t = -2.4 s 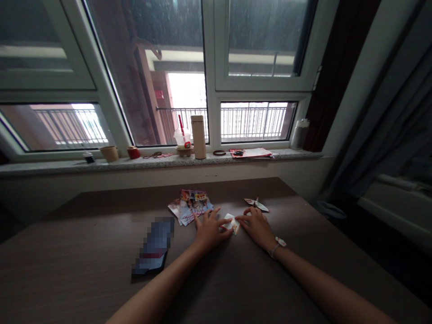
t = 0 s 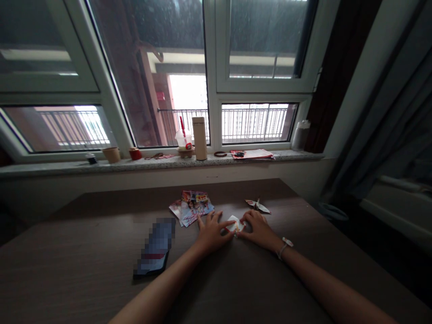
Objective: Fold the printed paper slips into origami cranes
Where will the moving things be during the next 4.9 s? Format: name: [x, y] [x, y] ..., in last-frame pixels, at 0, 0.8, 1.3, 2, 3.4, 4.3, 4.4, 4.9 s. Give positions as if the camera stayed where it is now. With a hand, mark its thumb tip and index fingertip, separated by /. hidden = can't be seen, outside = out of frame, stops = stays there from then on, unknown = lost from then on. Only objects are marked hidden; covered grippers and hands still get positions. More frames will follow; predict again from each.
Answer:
right hand: [238, 234]/[241, 223] [240, 227]/[240, 226] [242, 222]/[239, 220] [238, 226]/[239, 223] [245, 226]/[236, 222] [239, 226]/[237, 228] stops

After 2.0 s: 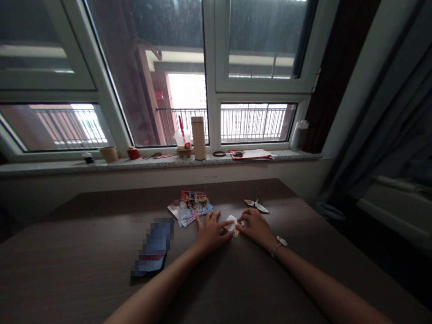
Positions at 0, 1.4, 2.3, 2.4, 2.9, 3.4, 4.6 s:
left hand: [233, 233]/[233, 222] [230, 232]/[230, 222] [231, 228]/[230, 226] [232, 231]/[230, 226] [230, 227]/[230, 223] [229, 225]/[229, 223] [232, 235]/[236, 230]

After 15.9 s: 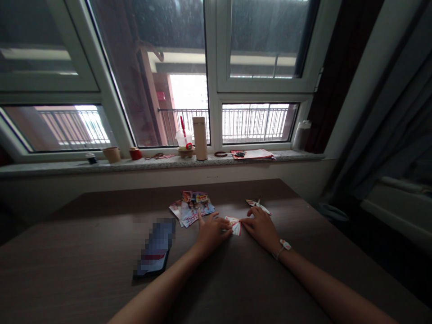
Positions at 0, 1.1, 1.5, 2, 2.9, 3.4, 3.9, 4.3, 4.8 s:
right hand: [243, 223]/[239, 222] [244, 220]/[241, 220] [243, 219]/[240, 219] [241, 221]/[241, 222] [237, 233]/[241, 222] [239, 227]/[242, 223] [237, 234]/[242, 223] [241, 224]/[243, 223] [238, 231]/[244, 222]

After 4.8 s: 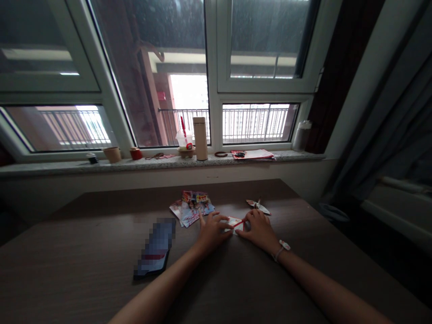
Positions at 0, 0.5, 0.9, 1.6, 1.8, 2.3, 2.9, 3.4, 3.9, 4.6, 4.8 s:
left hand: [232, 233]/[234, 230] [232, 232]/[232, 230] [234, 231]/[232, 229] [233, 232]/[232, 229] [234, 232]/[232, 229] [230, 229]/[231, 226] [228, 227]/[228, 219] [226, 223]/[228, 214] [226, 222]/[227, 215] [229, 225]/[227, 223] [229, 227]/[227, 224]
right hand: [238, 231]/[244, 223] [238, 228]/[244, 223] [239, 228]/[244, 222] [245, 218]/[246, 220] [245, 218]/[246, 219] [243, 221]/[240, 219] [239, 223]/[237, 219] [240, 223]/[242, 224] [242, 220]/[240, 220] [237, 225]/[234, 224] [237, 228]/[234, 228]

